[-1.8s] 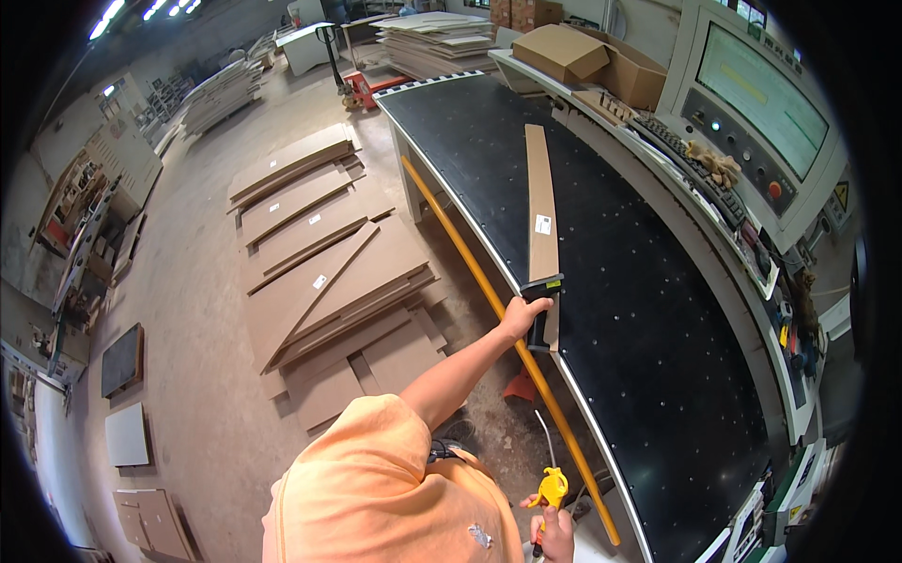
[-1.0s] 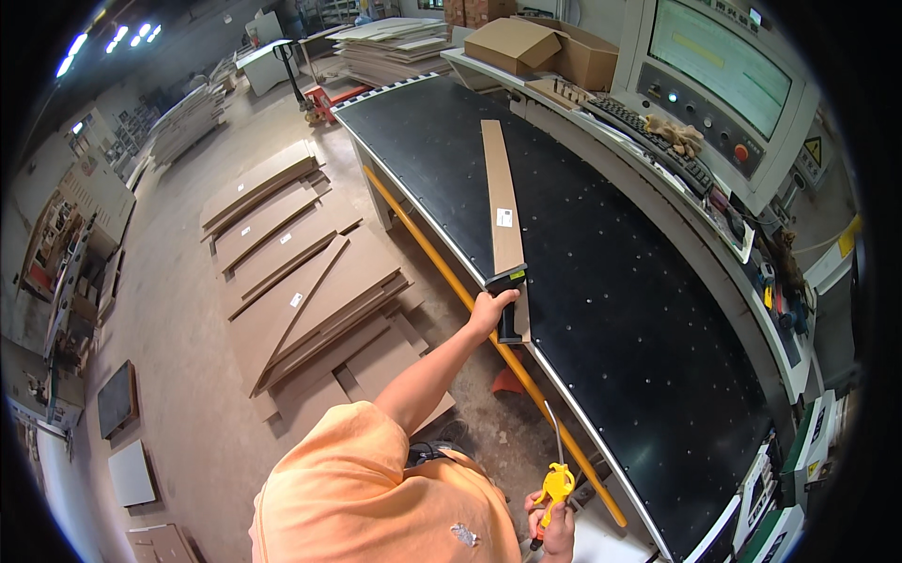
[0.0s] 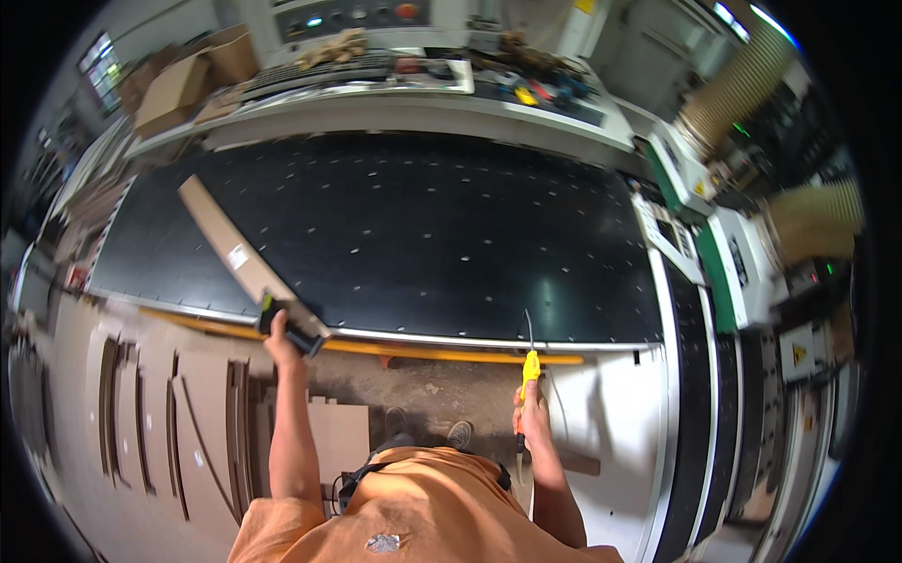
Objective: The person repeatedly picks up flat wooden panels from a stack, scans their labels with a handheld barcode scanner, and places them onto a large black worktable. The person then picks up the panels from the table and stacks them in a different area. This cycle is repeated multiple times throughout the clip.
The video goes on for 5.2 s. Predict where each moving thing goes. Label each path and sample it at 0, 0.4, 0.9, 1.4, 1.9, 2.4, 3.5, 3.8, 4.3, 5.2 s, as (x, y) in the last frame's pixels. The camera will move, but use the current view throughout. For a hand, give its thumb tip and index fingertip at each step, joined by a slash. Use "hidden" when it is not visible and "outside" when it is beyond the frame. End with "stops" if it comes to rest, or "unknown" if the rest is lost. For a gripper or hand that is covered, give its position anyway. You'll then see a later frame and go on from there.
black handheld barcode scanner: (286, 321) (240, 315) (238, 315) (234, 321) (255, 294) (263, 294) (277, 315) (279, 313) (413, 257) (426, 275)
yellow air blow gun: (531, 369) (600, 405) (633, 455) (619, 351) (637, 346) (545, 382) hidden hidden hidden hidden
narrow wooden strip: (242, 259) (206, 271) (204, 272) (204, 273) (223, 253) (233, 251) (236, 252) (234, 253) (340, 224) (514, 166)
long medium-width wooden panel: hidden hidden hidden hidden (671, 153) (671, 153) (501, 130) (496, 143) (514, 258) (514, 258)
left hand: (279, 312)/(283, 313) (234, 304)/(243, 301) (235, 304)/(243, 301) (232, 310)/(242, 308) (253, 283)/(264, 282) (261, 286)/(275, 286) (269, 310)/(283, 315) (275, 307)/(284, 312) (419, 253)/(419, 254) (437, 282)/(432, 270)
right hand: (534, 381)/(519, 395) (594, 414)/(575, 416) (630, 453)/(612, 445) (612, 357)/(595, 365) (630, 348)/(622, 352) (575, 367)/(574, 366) (502, 155)/(509, 147) (492, 159)/(503, 149) (471, 251)/(479, 214) (522, 176)/(532, 160)

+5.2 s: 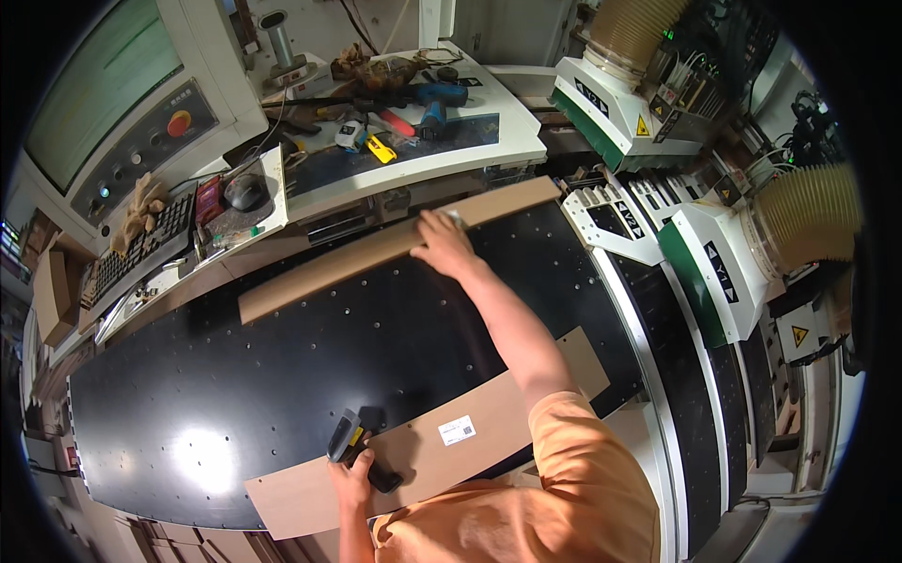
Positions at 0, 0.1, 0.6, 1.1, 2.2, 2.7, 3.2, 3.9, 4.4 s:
black handheld barcode scanner: (352, 446) (353, 447) (354, 444) (333, 476) outside outside outside outside outside
narrow wooden strip: (402, 241) (413, 216) (436, 205) (428, 211) hidden hidden hidden hidden hidden
long medium-width wooden panel: (430, 443) (430, 443) (430, 443) (430, 443) (287, 472) (308, 475) stops
left hand: (366, 453)/(357, 433) (367, 454)/(356, 432) (369, 447)/(360, 427) (348, 481)/(345, 465) outside outside outside outside outside
right hand: (416, 250)/(421, 221) (439, 226)/(455, 206) (430, 221)/(449, 209) (439, 228)/(448, 211) (296, 450)/(275, 428) (272, 562)/outside outside outside outside

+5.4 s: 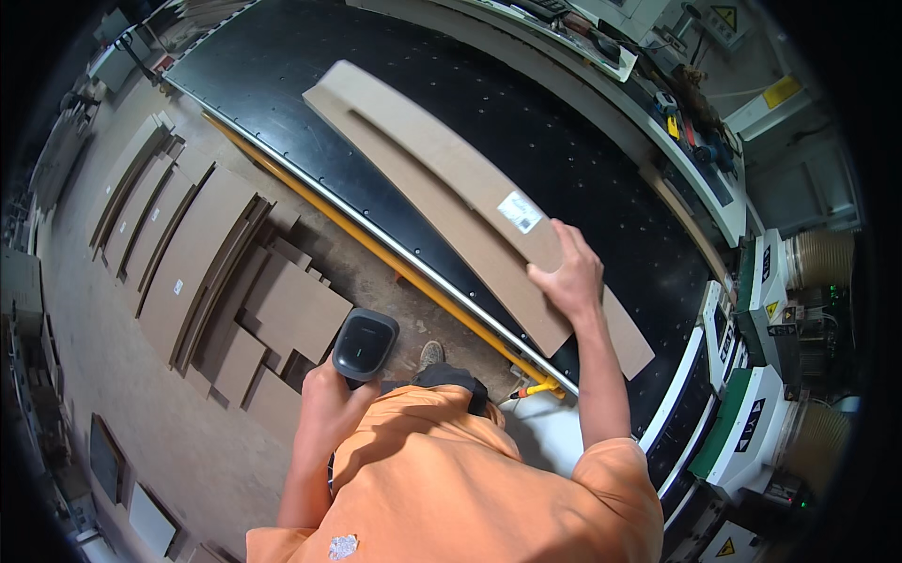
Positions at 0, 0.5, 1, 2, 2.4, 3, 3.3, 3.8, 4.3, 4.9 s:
black handheld barcode scanner: (364, 345) (432, 337) (352, 341) (255, 286) (289, 193) (270, 290) (258, 329) (215, 324) (231, 354) (259, 349)
narrow wooden strip: (500, 201) (567, 184) (583, 173) (580, 153) stops
left hand: (370, 381)/(361, 379) (424, 373)/(408, 354) (347, 376)/(334, 358) (252, 320)/(256, 305) (271, 250)/(290, 238) (261, 351)/(280, 343) (259, 375)/(260, 363) (222, 325)/(225, 320) (236, 346)/(239, 344) (263, 344)/(267, 345)
right hand: (539, 266)/(556, 223) (600, 250)/(604, 220) (550, 235)/(573, 217) (307, 227)/(304, 211) (209, 358)/(212, 370) (206, 395)/(214, 404) (206, 410)/(217, 415) (273, 260)/(277, 264) (289, 226)/(299, 215) (280, 230)/(295, 223)

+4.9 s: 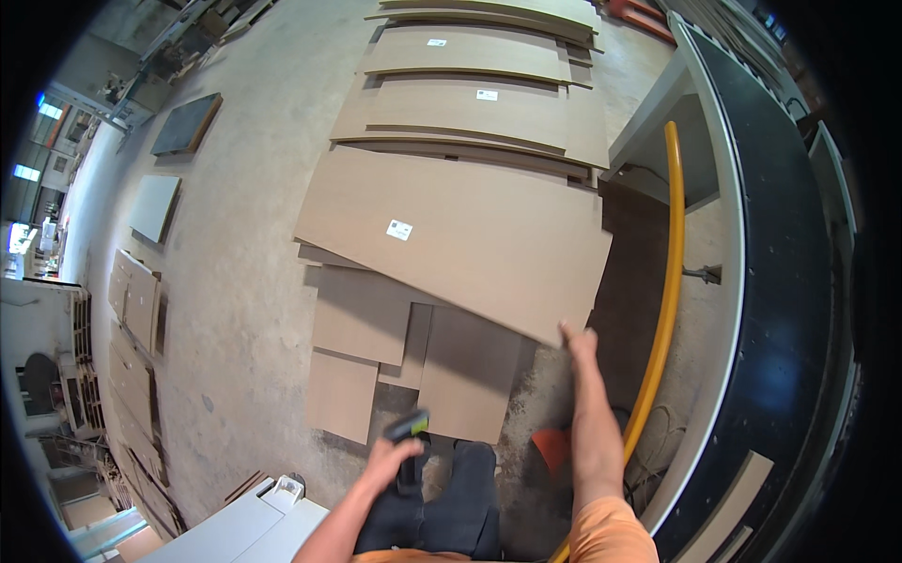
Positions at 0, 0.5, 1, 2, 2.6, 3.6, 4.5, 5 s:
black handheld barcode scanner: (407, 434) (359, 380) (367, 426) (365, 324) (385, 269) (337, 329) (169, 511) (146, 514)
large wide wooden panel: (451, 242) (439, 402) (443, 473) (440, 309) (464, 233) (411, 363) (140, 493) (128, 461)
large wide wooden panel: hidden (426, 220) (426, 220) (426, 220) hidden (431, 301) hidden hidden
left hand: (417, 445)/(418, 437) (367, 380)/(372, 398) (375, 431)/(376, 449) (372, 321)/(378, 334) (390, 263)/(401, 272) (338, 328)/(350, 337) (167, 509)/(173, 510) (143, 511)/(147, 508)
right hand: (560, 321)/(572, 327) (555, 543)/(564, 515) outside (569, 384)/(579, 376) (563, 288)/(581, 295) (573, 499)/(587, 493) (226, 492)/(246, 496) (98, 381)/(107, 370)

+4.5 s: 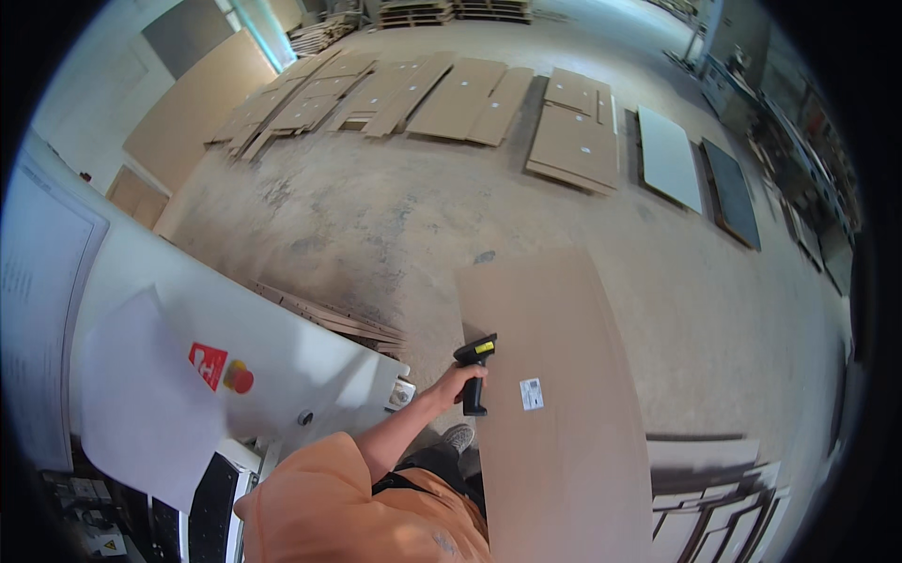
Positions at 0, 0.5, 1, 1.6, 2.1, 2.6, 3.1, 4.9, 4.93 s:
black handheld barcode scanner: (475, 363) (390, 216) (289, 191) (228, 164) (201, 164) (208, 148) (225, 132) (254, 90) (255, 88)
large wide wooden panel: (561, 408) (497, 223) (372, 173) (286, 146) (248, 147) (242, 138) (250, 132) (286, 86) (286, 84)
large wide wooden panel: hidden hidden (347, 95) (260, 92) (229, 105) (232, 103) hidden hidden hidden
left hand: (484, 368)/(484, 378) (397, 213)/(405, 223) (291, 187)/(301, 192) (229, 162)/(235, 164) (202, 162)/(205, 163) (209, 147)/(210, 148) (226, 131)/(226, 134) (255, 89)/(256, 92) (256, 88)/(256, 91)
right hand: outside (654, 253)/(658, 268) (456, 105)/(470, 111) (328, 81)/(337, 84) (272, 96)/(280, 97) (255, 103)/(261, 103) (240, 129)/(242, 133) (279, 84)/(285, 88) (281, 82)/(286, 86)

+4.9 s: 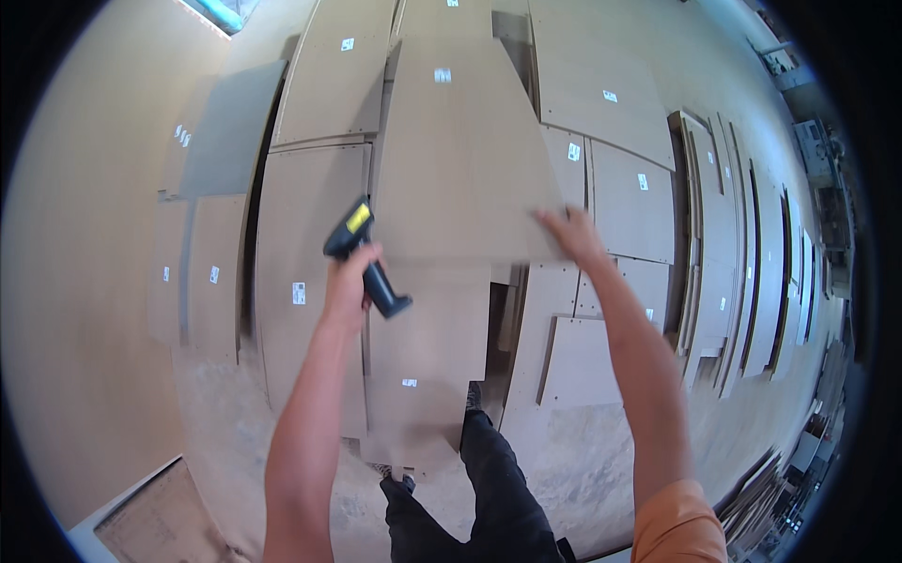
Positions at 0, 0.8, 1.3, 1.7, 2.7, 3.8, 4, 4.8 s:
black handheld barcode scanner: (358, 248) (400, 532) (395, 560) outside (738, 529) (750, 539) (742, 547) outside
large wide wooden panel: (458, 152) (434, 239) (434, 239) (434, 239) hidden hidden hidden hidden
left hand: (376, 253)/(380, 265) (411, 543)/(408, 539) outside/(393, 561) outside (734, 536)/(733, 532) (749, 542)/(748, 540) (742, 549)/(741, 547) outside
right hand: (537, 218)/(549, 225) (490, 511)/(499, 504) (515, 555)/(520, 547) outside/(545, 560) (652, 526)/(648, 525) (740, 525)/(737, 525) (732, 537)/(729, 538) outside

